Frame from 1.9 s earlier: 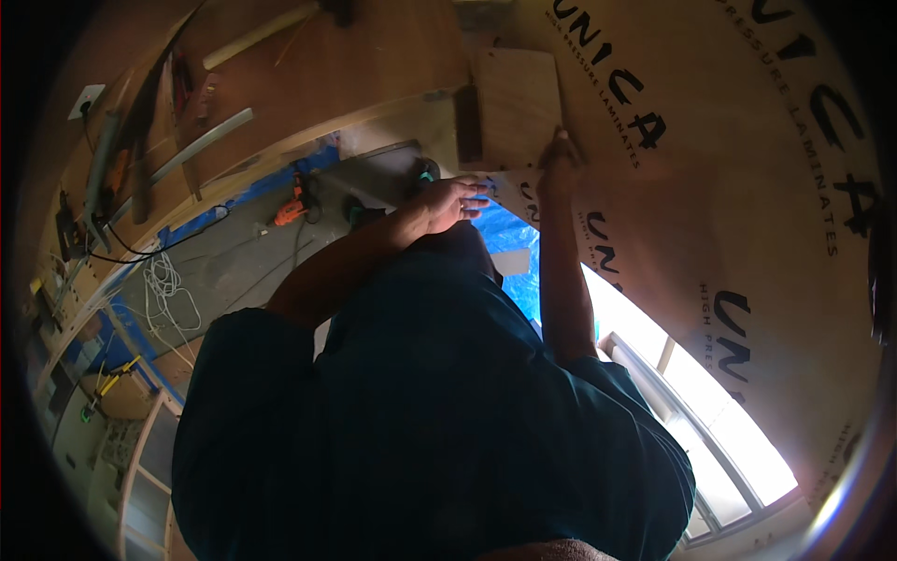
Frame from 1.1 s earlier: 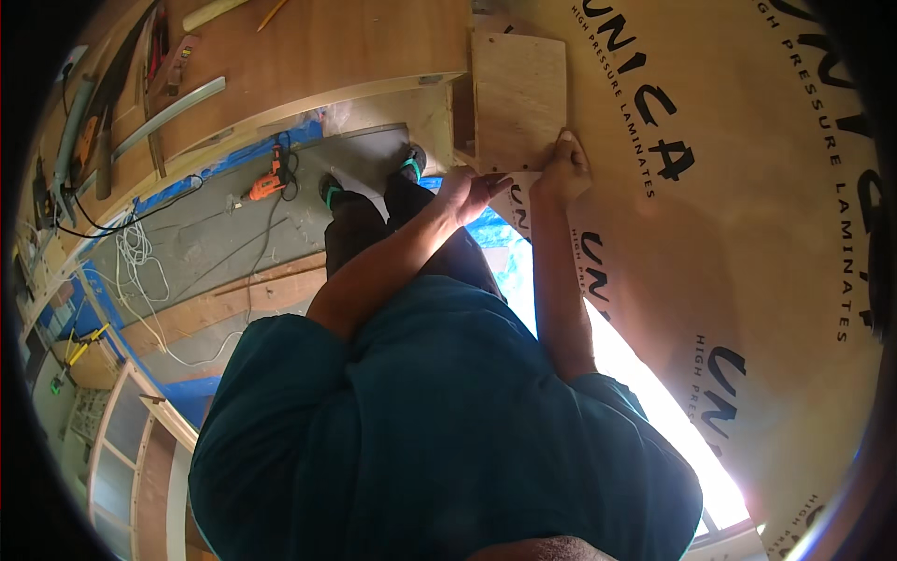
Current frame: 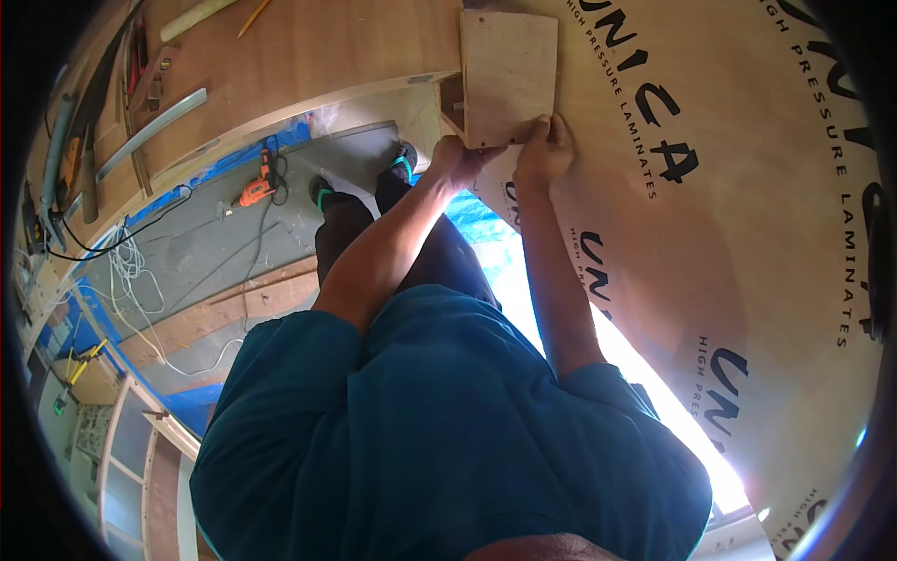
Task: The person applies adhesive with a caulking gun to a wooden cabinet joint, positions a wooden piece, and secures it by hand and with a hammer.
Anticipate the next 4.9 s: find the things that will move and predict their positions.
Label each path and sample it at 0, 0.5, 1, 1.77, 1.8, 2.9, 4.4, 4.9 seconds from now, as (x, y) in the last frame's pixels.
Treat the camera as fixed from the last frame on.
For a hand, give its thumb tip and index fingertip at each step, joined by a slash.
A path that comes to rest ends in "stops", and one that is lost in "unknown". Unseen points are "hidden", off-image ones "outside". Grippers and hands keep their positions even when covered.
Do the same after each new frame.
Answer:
small plywood filler box: (505, 80) (507, 64) (497, 64) (503, 55) (502, 55) (487, 33) stops
left hand: (470, 127)/(486, 120) (471, 108)/(489, 101) (453, 125)/(452, 114) (489, 85)/(491, 85) (488, 83)/(491, 84) (399, 107)/(396, 100) outside outside
right hand: (544, 120)/(549, 116) (522, 112)/(561, 104) (520, 127)/(553, 115) (519, 119)/(512, 112) (520, 111)/(506, 105) (508, 53)/(494, 60) (493, 52)/(498, 60) (492, 58)/(489, 59)

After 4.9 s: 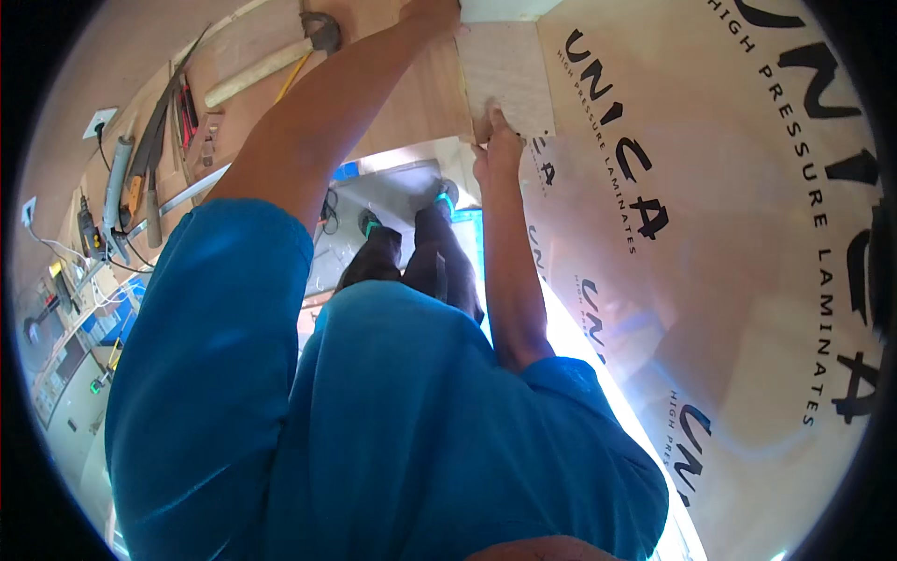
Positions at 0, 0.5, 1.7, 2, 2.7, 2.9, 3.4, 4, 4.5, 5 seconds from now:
small plywood filler box: (505, 79) (516, 87) (516, 87) (522, 86) (538, 77) (533, 76) (528, 74) (521, 76) (525, 75) (516, 104)
left hand: (450, 22)/(443, 16) (469, 21)/(457, 25) (453, 13)/(442, 14) (456, 14)/(447, 12) (459, 19)/(458, 5) (441, 7)/outside (433, 6)/outside (441, 14)/(465, 3) (473, 29)/(458, 4) (467, 23)/(460, 2)
right hand: (498, 110)/(500, 109) (510, 171)/(499, 163) (493, 143)/(456, 111) (481, 132)/(458, 108) (478, 128)/(464, 111) (477, 129)/(461, 112) (476, 125)/(460, 107) (490, 126)/(484, 106) (493, 122)/(484, 99) (514, 158)/(520, 143)

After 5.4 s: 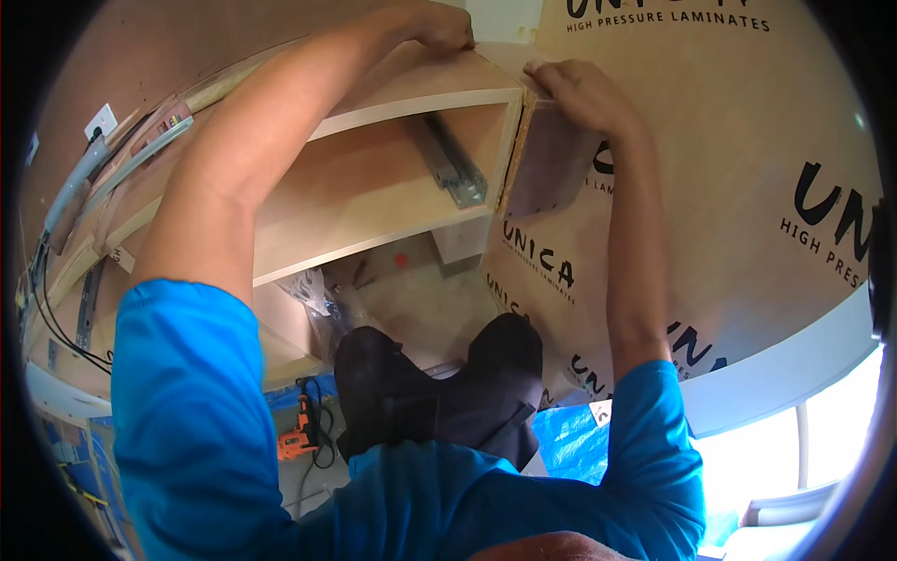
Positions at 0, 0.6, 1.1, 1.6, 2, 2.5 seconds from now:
small plywood filler box: (552, 143) (547, 134) (551, 133) (535, 126) (545, 131) (514, 131)
left hand: (453, 54)/(457, 52) (439, 44)/(463, 45) (442, 37)/(469, 45) (424, 6)/outside outside (131, 321)/(143, 303)
right hand: (539, 73)/(547, 80) (492, 43)/(485, 47) (491, 43)/(479, 45) (471, 32)/(462, 41) (495, 49)/(497, 53) (520, 43)/(516, 35)

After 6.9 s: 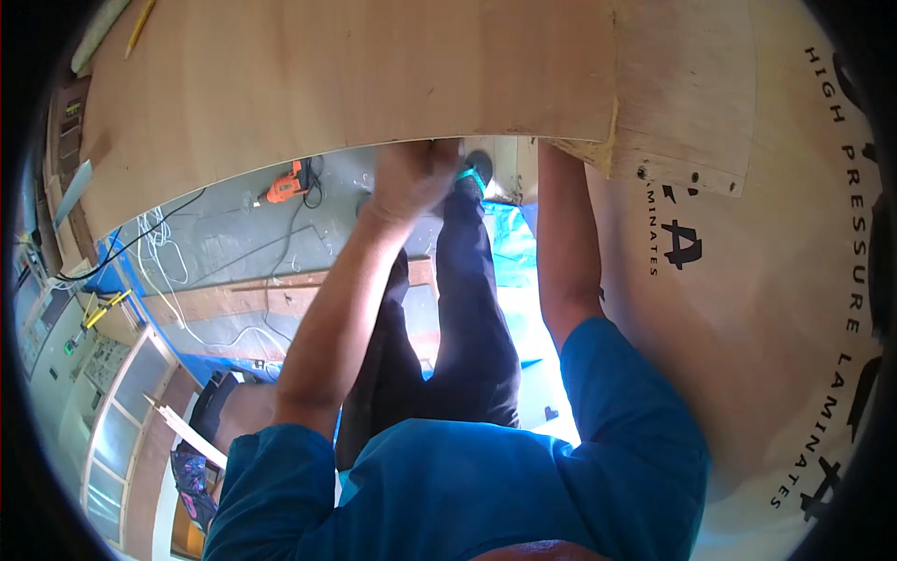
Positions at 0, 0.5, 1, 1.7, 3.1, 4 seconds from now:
left hand: (450, 117)/(454, 104) (421, 71)/(413, 42) (391, 101)/(397, 80) (419, 117)/(422, 106) (455, 120)/(452, 92) (489, 138)/(506, 115)

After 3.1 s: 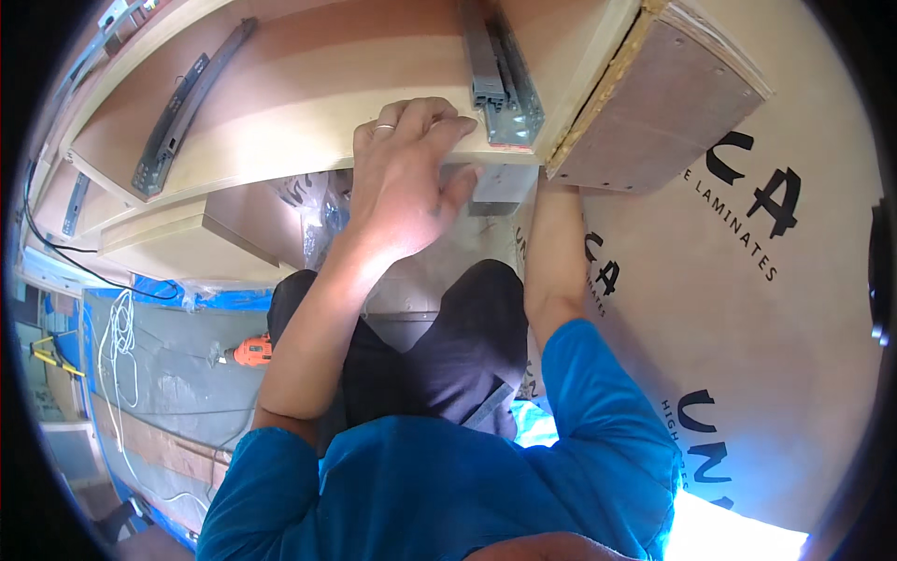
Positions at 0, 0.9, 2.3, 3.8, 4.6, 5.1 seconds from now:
left hand: (468, 170)/(467, 127) (509, 196)/(524, 175) (471, 123)/(500, 106) (487, 102)/(526, 86) (471, 108)/(503, 88) (478, 105)/(511, 89)

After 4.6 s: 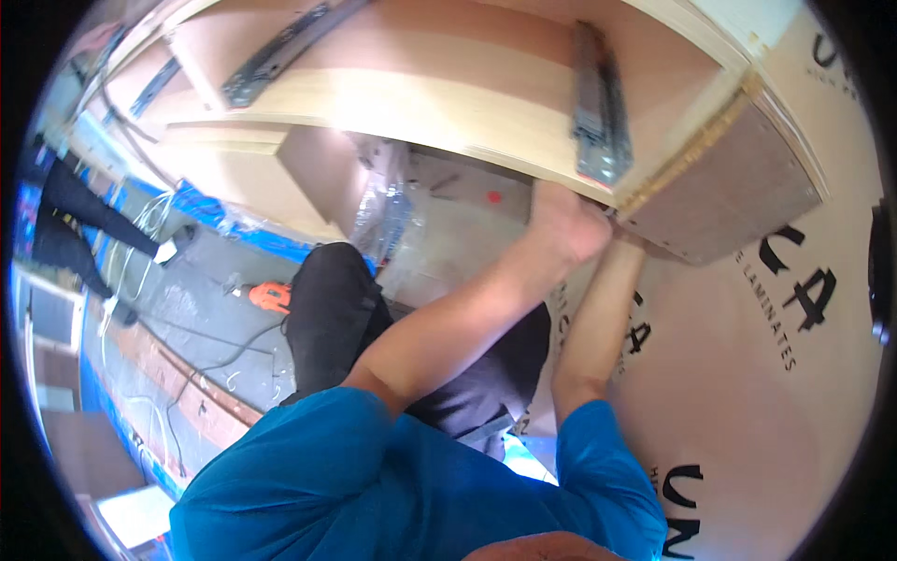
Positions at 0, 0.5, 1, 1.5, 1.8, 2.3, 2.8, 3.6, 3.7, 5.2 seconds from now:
small plywood filler box: hidden hidden hidden (729, 172) (729, 175) (741, 186) (745, 203) (746, 114) stops
left hand: (564, 138)/(598, 129) (572, 137)/(605, 133) (574, 141)/(609, 135) (578, 162)/(615, 165) (578, 172)/(614, 170) (593, 218)/(609, 195) (566, 274)/(581, 257) (633, 147)/(660, 155) (628, 148)/(655, 158) (224, 398)/(240, 406)

